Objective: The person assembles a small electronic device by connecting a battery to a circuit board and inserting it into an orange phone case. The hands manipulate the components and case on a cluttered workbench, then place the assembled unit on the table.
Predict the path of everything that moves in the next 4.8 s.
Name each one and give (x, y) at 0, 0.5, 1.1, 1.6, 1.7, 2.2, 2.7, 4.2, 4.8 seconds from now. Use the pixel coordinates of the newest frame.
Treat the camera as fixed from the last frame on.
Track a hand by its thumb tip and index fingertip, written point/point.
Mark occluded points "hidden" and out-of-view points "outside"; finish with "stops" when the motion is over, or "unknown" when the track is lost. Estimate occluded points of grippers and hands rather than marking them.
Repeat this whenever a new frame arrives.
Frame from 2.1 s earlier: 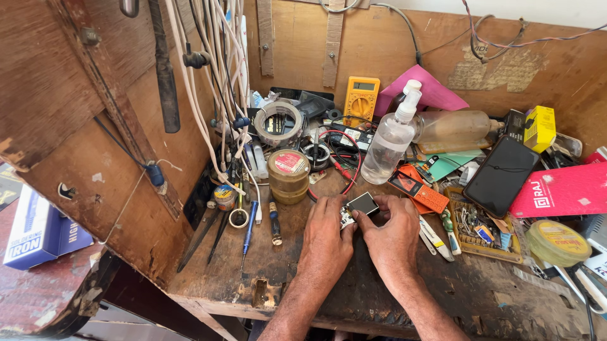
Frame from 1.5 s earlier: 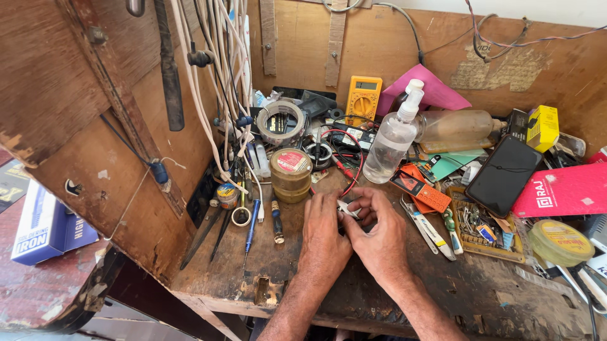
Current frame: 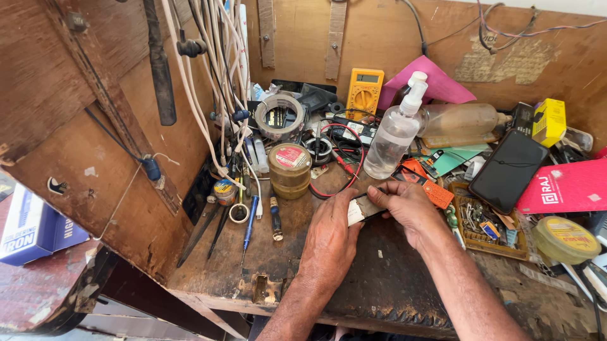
left hand: (358, 226)/(352, 192) (357, 225)/(353, 193) (354, 223)/(342, 186) (354, 224)/(346, 186) (352, 220)/(349, 184) (351, 223)/(351, 196) (353, 226)/(356, 202) (349, 228)/(354, 203) (346, 229)/(338, 179)
right hand: (368, 190)/(367, 194) (363, 190)/(365, 193) (381, 205)/(384, 195) (371, 207)/(375, 192) (362, 215)/(366, 196) (394, 205)/(393, 198) (387, 207)/(388, 193) (401, 205)/(404, 195) (361, 216)/(370, 200)

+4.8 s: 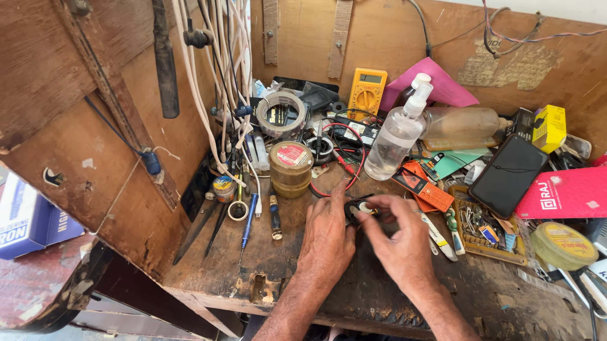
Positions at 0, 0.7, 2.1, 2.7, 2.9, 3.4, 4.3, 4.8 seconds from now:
left hand: (346, 230)/(340, 179) (354, 227)/(344, 180) (362, 227)/(352, 182) (365, 229)/(354, 190) (361, 231)/(352, 190) stops
right hand: (362, 217)/(372, 201) (379, 204)/(384, 197) (372, 193)/(370, 194) (378, 200)/(379, 188) (378, 200)/(382, 189) (381, 197)/(384, 194) (374, 200)/(379, 195) (371, 202)/(379, 197)

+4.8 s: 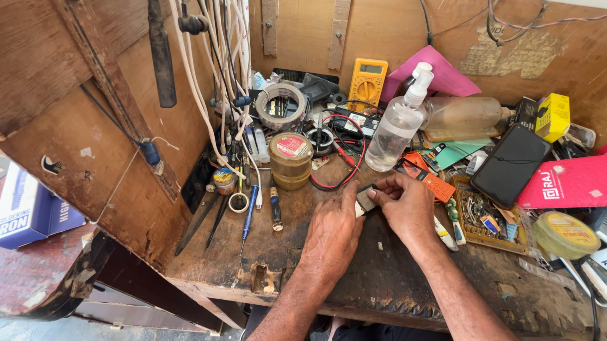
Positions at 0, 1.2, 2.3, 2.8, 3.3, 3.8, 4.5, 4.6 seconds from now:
right hand: (372, 193)/(380, 188) (373, 194)/(373, 189) (373, 186)/(377, 191) (369, 188)/(372, 192) (389, 173)/(376, 183) (372, 184)/(373, 190) (365, 191)/(369, 190) (365, 190)/(368, 188)

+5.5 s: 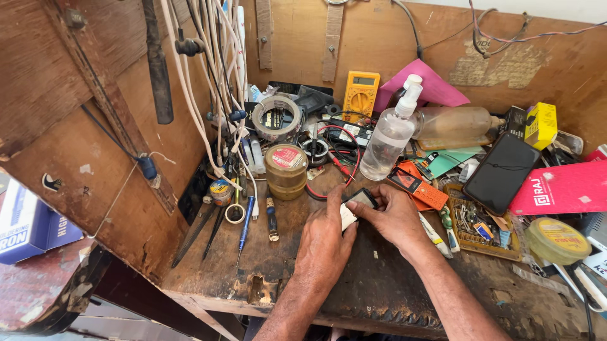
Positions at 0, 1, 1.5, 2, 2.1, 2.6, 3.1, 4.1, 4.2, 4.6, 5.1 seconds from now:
left hand: (353, 225)/(338, 184) (354, 224)/(338, 182) (353, 223)/(334, 182) (346, 228)/(331, 194) (346, 227)/(330, 194) (346, 225)/(330, 188) (346, 220)/(330, 180) (368, 205)/(350, 162) (366, 211)/(349, 168) (352, 222)/(337, 185) (350, 224)/(335, 185)
right hand: (353, 204)/(362, 201) (368, 188)/(365, 191) (374, 197)/(376, 192) (371, 197)/(374, 188) (370, 197)/(373, 187) (369, 197)/(372, 188) (369, 196)/(372, 188) (381, 187)/(378, 185) (381, 189)/(377, 185) (367, 196)/(369, 189) (366, 199)/(369, 192)

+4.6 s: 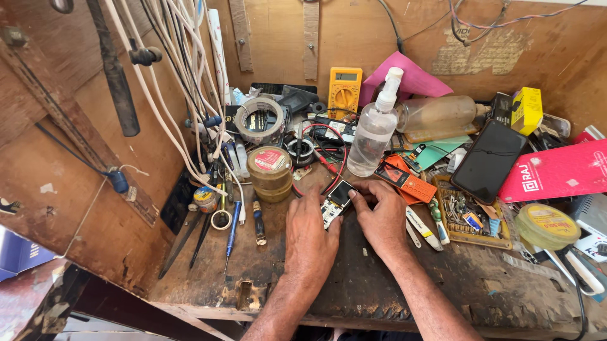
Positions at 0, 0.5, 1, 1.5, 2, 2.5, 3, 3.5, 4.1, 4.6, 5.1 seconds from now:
black keypad phone body with screen and exposed circuit board: (335, 203) (332, 205) (334, 206) (342, 209) (344, 206) (345, 203) (340, 207) (338, 202) (344, 207) (346, 208) (354, 203)
left hand: (337, 220)/(319, 184) (335, 221)/(317, 184) (338, 223)/(316, 185) (341, 223)/(321, 191) (312, 218)/(305, 189) (311, 212)/(304, 191) (315, 203)/(316, 191) (313, 200)/(317, 190) (315, 198)/(315, 189) (329, 204)/(318, 194) (324, 196)/(317, 193)
right hand: (352, 193)/(354, 185) (351, 195)/(354, 188) (362, 189)/(364, 184) (367, 188)/(366, 187) (333, 203)/(358, 189) (337, 216)/(357, 181) (335, 211)/(345, 192) (332, 207)/(338, 192) (338, 221)/(348, 189) (340, 223)/(354, 186) (349, 214)/(366, 185)

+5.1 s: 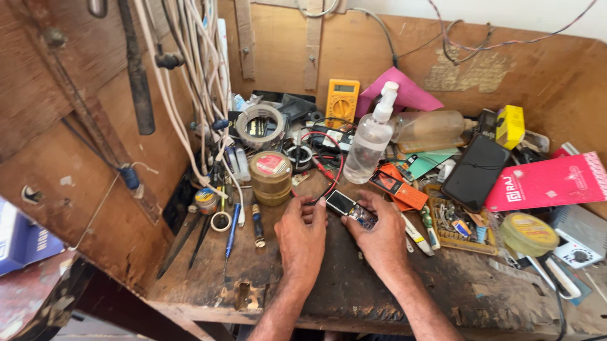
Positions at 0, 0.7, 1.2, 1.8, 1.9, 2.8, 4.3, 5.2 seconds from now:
orange phone front case with screen window and keypad: (399, 190) (396, 188) (398, 184) (353, 210) (352, 210) stops
left hand: (323, 201)/(315, 199) (321, 201)/(315, 200) (319, 200)/(315, 199) (318, 200)/(314, 199) (317, 200)/(313, 199) (317, 203)/(313, 200) (313, 191)/(327, 185) (333, 201)/(326, 188)
right hand: (346, 221)/(362, 193) (399, 202)/(405, 182) (395, 199)/(404, 178) (355, 225)/(358, 202) (354, 226)/(357, 201) (347, 227)/(350, 200) (349, 225)/(354, 198) (351, 237)/(354, 213)

